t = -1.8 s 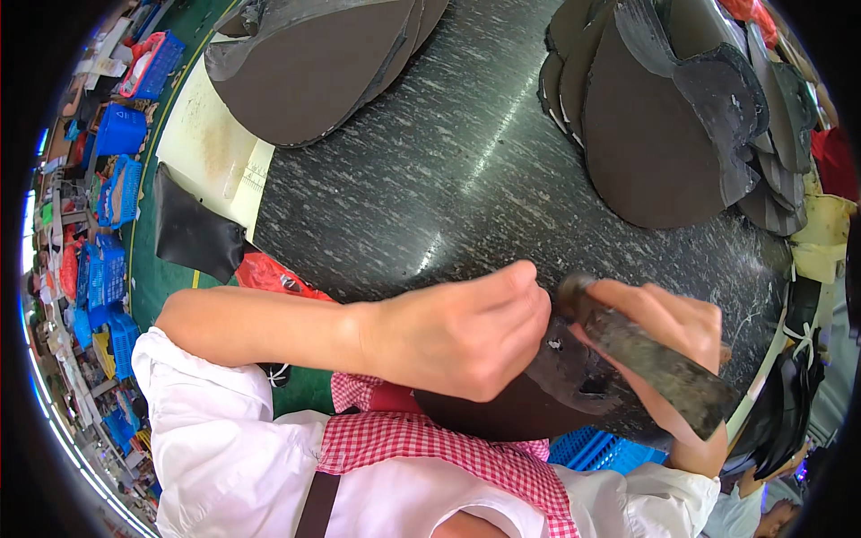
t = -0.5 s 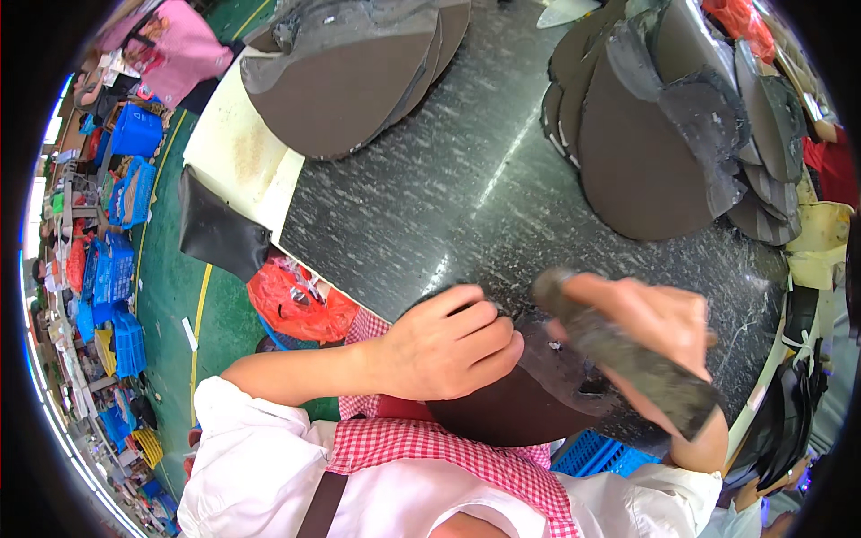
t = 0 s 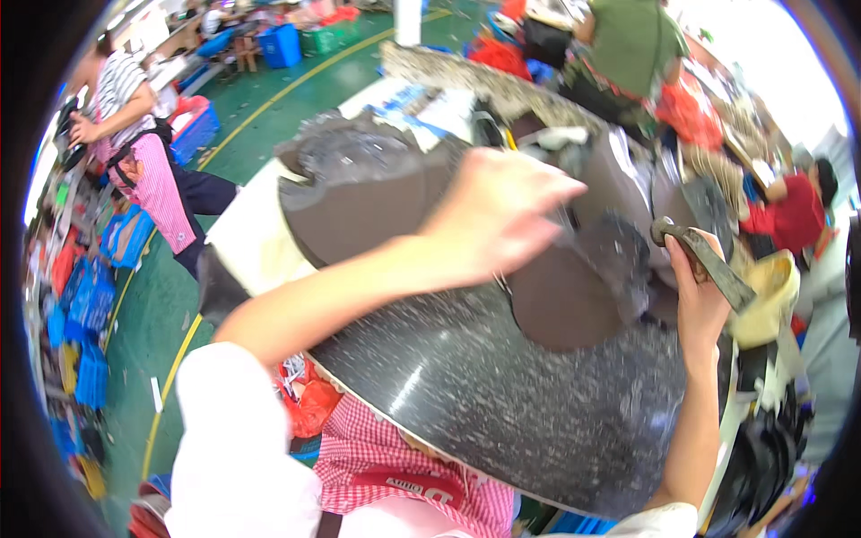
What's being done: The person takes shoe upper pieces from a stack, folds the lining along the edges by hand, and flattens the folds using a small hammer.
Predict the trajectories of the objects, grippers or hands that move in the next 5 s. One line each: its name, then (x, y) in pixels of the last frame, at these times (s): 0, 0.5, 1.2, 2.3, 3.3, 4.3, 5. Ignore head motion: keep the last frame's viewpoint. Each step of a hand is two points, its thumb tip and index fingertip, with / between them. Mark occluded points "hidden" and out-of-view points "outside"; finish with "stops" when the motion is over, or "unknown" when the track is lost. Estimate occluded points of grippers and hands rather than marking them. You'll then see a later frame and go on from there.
small metal hammer: (704, 261) (707, 234) (559, 466) (577, 421) (596, 385) (584, 403) (566, 400)
dark brown shoe upper piece: (576, 282) (501, 447) (467, 469) (476, 468) (508, 455) (455, 452) (451, 448)
left hand: (549, 231)/(573, 193) (544, 436)/(549, 406) (494, 401)/(505, 393) (483, 402)/(494, 389) (499, 395)/(494, 392) (467, 408)/(485, 396) (466, 386)/(479, 380)
right hand: (671, 245)/(678, 235) (677, 229)/(682, 219) (522, 461)/(531, 439) (535, 421)/(544, 400) (552, 395)/(552, 378) (534, 407)/(544, 384) (521, 402)/(528, 379)

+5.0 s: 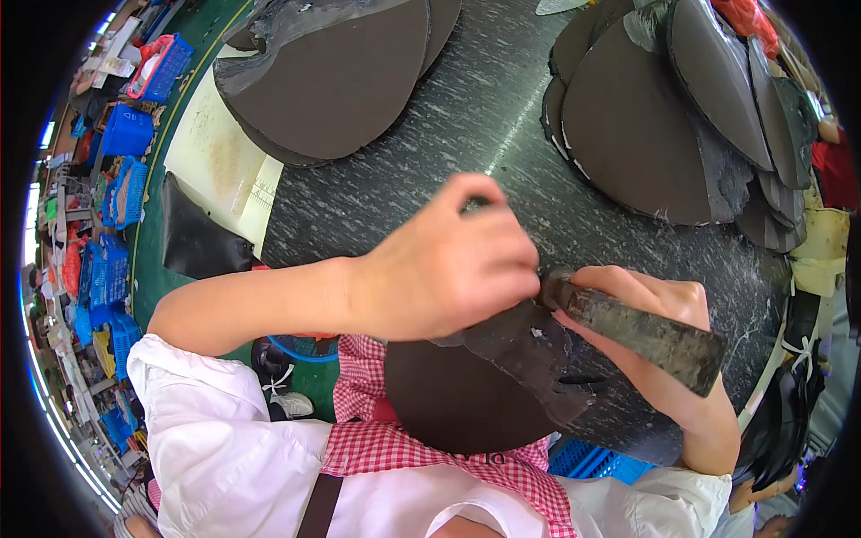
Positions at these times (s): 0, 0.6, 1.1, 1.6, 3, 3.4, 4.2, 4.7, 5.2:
small metal hammer: (635, 330) (638, 312) (623, 322) (615, 320) (606, 313) (645, 329) (789, 273) (818, 183) (802, 183)
dark brown shoe upper piece: (482, 374) (482, 377) (480, 377) (486, 388) (489, 380) (489, 374) (331, 109) stops
dark brown shoe upper piece: (782, 118) (782, 118) (782, 118) (782, 118) (782, 118) (782, 118) (796, 145) (762, 131) (580, 383)
left hand: (500, 296)/(517, 290) (482, 317)/(493, 305) (492, 299)/(503, 284) (474, 335)/(493, 311) (461, 355)/(497, 325) (463, 337)/(516, 302) (765, 118)/(802, 115) (766, 102)/(783, 111) (626, 307)/(670, 220)
right hand: (575, 324)/(586, 293) (575, 303)/(587, 271) (558, 331)/(567, 286) (565, 314)/(571, 272) (556, 312)/(560, 278) (588, 315)/(603, 285) (772, 242)/(782, 241) (803, 157)/(802, 173) (783, 162)/(789, 162)

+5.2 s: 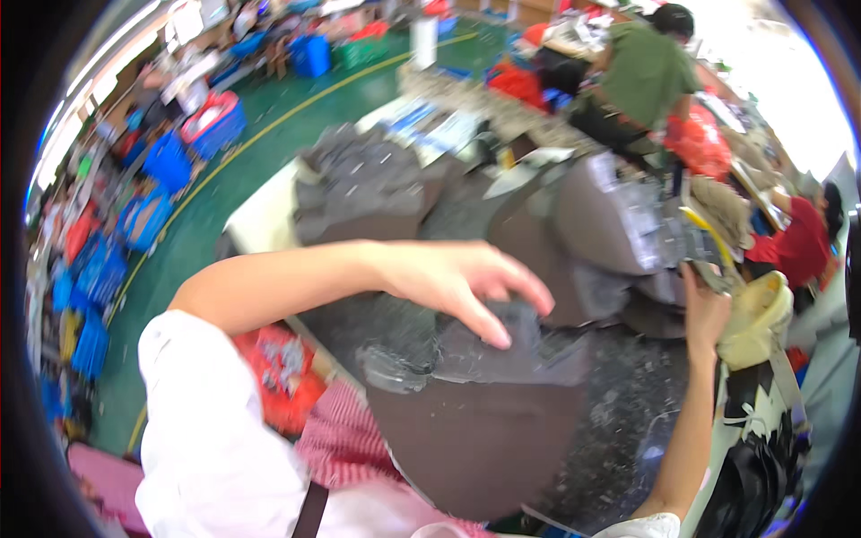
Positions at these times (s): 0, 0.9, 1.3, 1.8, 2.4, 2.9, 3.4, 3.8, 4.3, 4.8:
small metal hammer: (709, 276) (520, 389) (514, 427) (514, 416) (547, 414) (514, 441) (536, 450) (518, 436) (520, 418) (520, 406)
dark brown shoe upper piece: (478, 410) (418, 401) (416, 408) (413, 398) (418, 407) (405, 419) (404, 409) (403, 410) (408, 412) (406, 418)
left hand: (500, 354)/(543, 314) (446, 365)/(462, 348) (459, 373)/(458, 365) (437, 345)/(456, 329) (468, 362)/(485, 350) (444, 384)/(455, 375) (448, 397)/(457, 390) (431, 383)/(446, 376) (428, 392)/(443, 383) (412, 401)/(427, 392)
right hand: (686, 266)/(696, 265) (483, 400)/(487, 371) (495, 421)/(474, 391) (472, 413)/(474, 385) (504, 417)/(512, 386) (476, 431)/(481, 408) (492, 447)/(499, 407) (483, 434)/(489, 407) (482, 419)/(486, 389) (482, 405)/(484, 377)

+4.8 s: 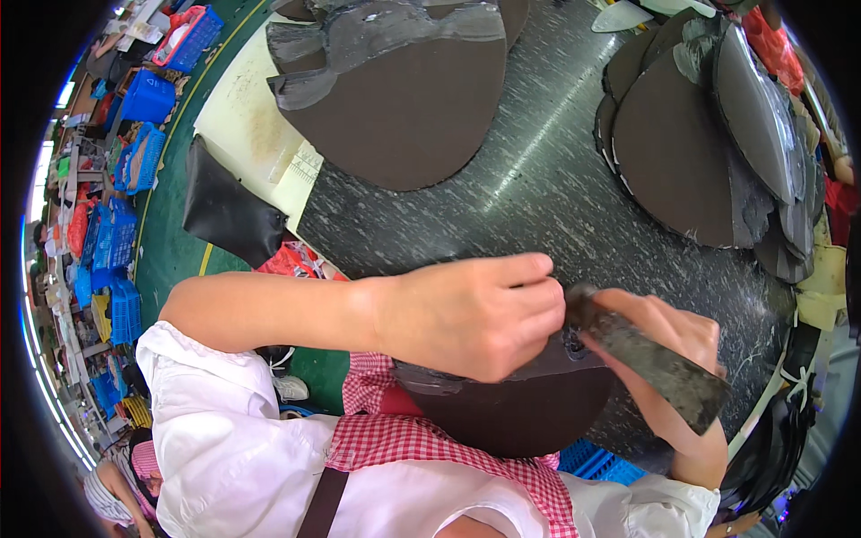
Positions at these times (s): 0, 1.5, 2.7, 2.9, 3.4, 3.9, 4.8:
small metal hammer: (650, 359) (632, 323) (658, 320) (652, 321) (648, 311) (657, 299) (699, 275)
dark brown shoe upper piece: (509, 386) (520, 380) (504, 361) (504, 363) (503, 365) (516, 369) (520, 350)
left hand: (500, 331)/(522, 319) (493, 327)/(511, 309) (518, 291)/(536, 278) (502, 299)/(526, 283) (516, 302)/(532, 276) (501, 311)/(516, 287) (511, 321)/(524, 306)
right hand: (599, 345)/(608, 309) (577, 321)/(575, 275) (597, 324)/(603, 286) (594, 316)/(597, 277) (583, 310)/(587, 278) (593, 294)/(598, 258) (661, 265)/(672, 236)

